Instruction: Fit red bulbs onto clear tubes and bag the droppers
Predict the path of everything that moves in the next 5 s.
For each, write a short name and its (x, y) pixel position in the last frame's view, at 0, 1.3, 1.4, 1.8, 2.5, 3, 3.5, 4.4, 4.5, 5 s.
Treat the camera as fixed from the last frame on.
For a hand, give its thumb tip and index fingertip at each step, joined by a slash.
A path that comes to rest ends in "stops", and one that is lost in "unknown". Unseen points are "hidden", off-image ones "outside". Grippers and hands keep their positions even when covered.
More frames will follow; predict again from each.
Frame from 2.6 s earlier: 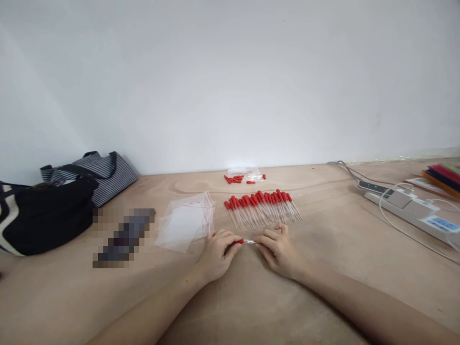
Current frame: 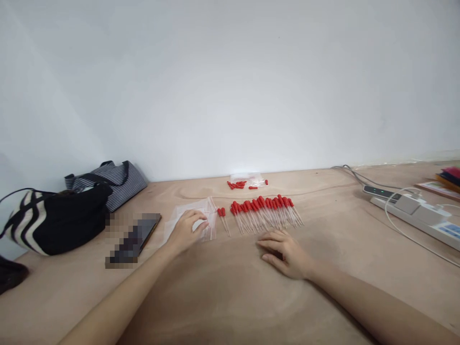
clear zip bag: (193, 222) (234, 259) (233, 259) (233, 258) (235, 256) (236, 255) (235, 254) (240, 256) (240, 257) (247, 258)
red-bulb dropper: hidden hidden hidden hidden hidden hidden (262, 197) (257, 245) (256, 247) (255, 256)
left hand: (208, 222)/(207, 222) (243, 279)/(245, 245) (250, 281)/(246, 240) (251, 280)/(246, 240) (244, 274)/(243, 235) (244, 268)/(245, 240) (244, 268)/(246, 240) (246, 268)/(246, 239) (247, 269)/(249, 239) (239, 272)/(242, 246)
right hand: (265, 257)/(255, 247) (265, 260)/(253, 249) (265, 260)/(253, 251) (263, 273)/(252, 265) (267, 305)/(242, 269) (263, 211)/(261, 211) (260, 197)/(261, 200) (269, 234)/(268, 237) (265, 242)/(265, 244) (266, 255)/(262, 255)

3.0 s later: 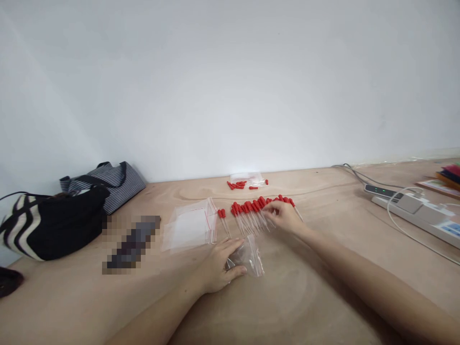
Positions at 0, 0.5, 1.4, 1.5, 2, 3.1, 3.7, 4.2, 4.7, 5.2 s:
clear zip bag: (238, 260) (238, 259) (241, 260) (241, 261) (247, 261) stops
red-bulb dropper: hidden (263, 197) (259, 248) (258, 250) (257, 260) (251, 266) stops
red-bulb dropper: hidden hidden hidden hidden hidden (256, 204) (278, 197) (283, 233) (256, 254) (250, 259)
left hand: (246, 271)/(246, 243) (246, 271)/(247, 242) (247, 272)/(248, 241) (249, 272)/(250, 241) (241, 275)/(243, 248) (241, 284)/(245, 258) (241, 285)/(245, 258) (238, 277)/(245, 253) stops
right hand: (264, 212)/(262, 212) (260, 198)/(261, 200) (271, 237)/(270, 239) (267, 244)/(266, 246) (268, 257)/(263, 257) (255, 204)/(258, 199) (275, 191)/(276, 188) (289, 222)/(290, 223) (262, 252)/(264, 246) (263, 222)/(263, 224)

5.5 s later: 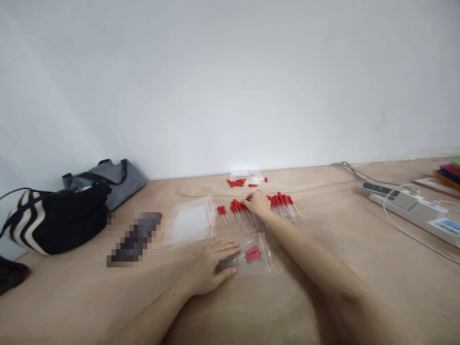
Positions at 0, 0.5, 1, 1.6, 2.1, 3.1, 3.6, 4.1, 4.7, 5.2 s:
red-bulb dropper: (248, 202) (282, 218) (261, 238) (250, 249) stops
red-bulb dropper: hidden hidden hidden hidden (256, 203) (282, 225) (257, 237) (248, 246) stops
red-bulb dropper: hidden hidden hidden hidden hidden hidden hidden hidden (246, 203) (275, 201)
right hand: (244, 201)/(246, 200) (286, 202)/(287, 205) (267, 230)/(270, 233) (253, 245)/(256, 255) (253, 204)/(252, 203) (287, 213)/(288, 215) (262, 227)/(264, 234) (256, 239)/(261, 250) (241, 204)/(242, 203) (276, 188)/(274, 194)

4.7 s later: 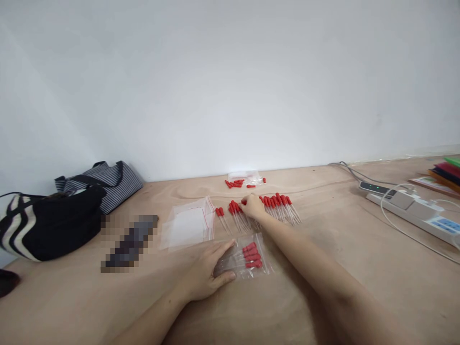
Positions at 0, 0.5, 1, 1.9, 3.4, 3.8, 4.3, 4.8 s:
red rubber bulb: (218, 212) (218, 212) (218, 212) (218, 212) (218, 212) (218, 212) (228, 208) (229, 209)
clear zip bag: (242, 258) (243, 257) (243, 258) (241, 255) (241, 256) (231, 269) (234, 262) (238, 262)
red-bulb dropper: (249, 265) (249, 265) (249, 265) (249, 265) (249, 265) (233, 280) (237, 270) (244, 271)
red-bulb dropper: (248, 259) (248, 259) (248, 259) (248, 259) (248, 259) (234, 274) (239, 265) (246, 266)
red-bulb dropper: (247, 254) (247, 254) (247, 254) (247, 254) (247, 254) (235, 267) (240, 259) (247, 259)
red-bulb dropper: (245, 249) (245, 249) (245, 249) (245, 249) (245, 249) (236, 262) (240, 253) (247, 253)
red-bulb dropper: (244, 204) (274, 202) (280, 224) (251, 238) (243, 242) (237, 256) (242, 248) (246, 247)
red-bulb dropper: (222, 216) (222, 216) (222, 216) (222, 216) (222, 216) (222, 211) (232, 210) (233, 211)
left hand: (232, 274)/(236, 242) (233, 273)/(236, 241) (232, 273)/(236, 240) (234, 272)/(236, 240) (232, 274)/(237, 245) (218, 280)/(230, 264) (215, 255)/(216, 253) (214, 254)/(214, 243)
right hand: (240, 206)/(240, 205) (275, 189)/(273, 195) (286, 210)/(284, 216) (255, 234)/(256, 236) (255, 222)/(251, 222) (219, 229)/(217, 221) (233, 217)/(228, 217) (238, 222)/(233, 222)

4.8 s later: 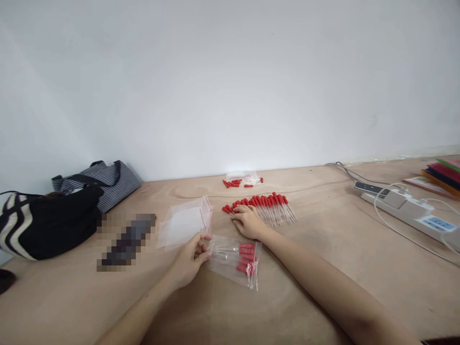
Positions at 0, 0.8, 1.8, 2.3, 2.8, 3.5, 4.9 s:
clear zip bag: (234, 261) (223, 236) (221, 226) (220, 224) (220, 224) (219, 223) (218, 221)
red-bulb dropper: (239, 268) (217, 243) hidden hidden hidden hidden hidden
red-bulb dropper: (241, 264) (221, 240) hidden hidden hidden hidden hidden
red-bulb dropper: (242, 257) (224, 237) hidden hidden hidden hidden hidden
red-bulb dropper: (242, 251) (227, 234) hidden hidden hidden hidden hidden
red-bulb dropper: (242, 246) (230, 231) hidden hidden hidden hidden hidden
left hand: (210, 253)/(210, 242) (224, 256)/(225, 235) (224, 236)/(221, 238) (219, 234)/(217, 237) (208, 241)/(213, 239) (208, 239)/(209, 241) (217, 234)/(220, 235)
right hand: (235, 221)/(230, 222) (239, 240)/(236, 233) (233, 234)/(230, 236) (233, 235)/(233, 234) (234, 230)/(233, 232) (237, 227)/(236, 230) (225, 229)/(226, 232)

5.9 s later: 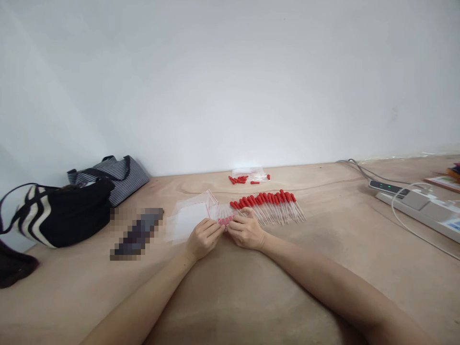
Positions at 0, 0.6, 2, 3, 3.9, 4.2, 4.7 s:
left hand: (222, 230)/(228, 230) (223, 230)/(227, 230) (212, 230)/(214, 231) (219, 228)/(223, 229) (223, 239)/(223, 240) (223, 237)/(224, 242) (224, 231)/(224, 238)

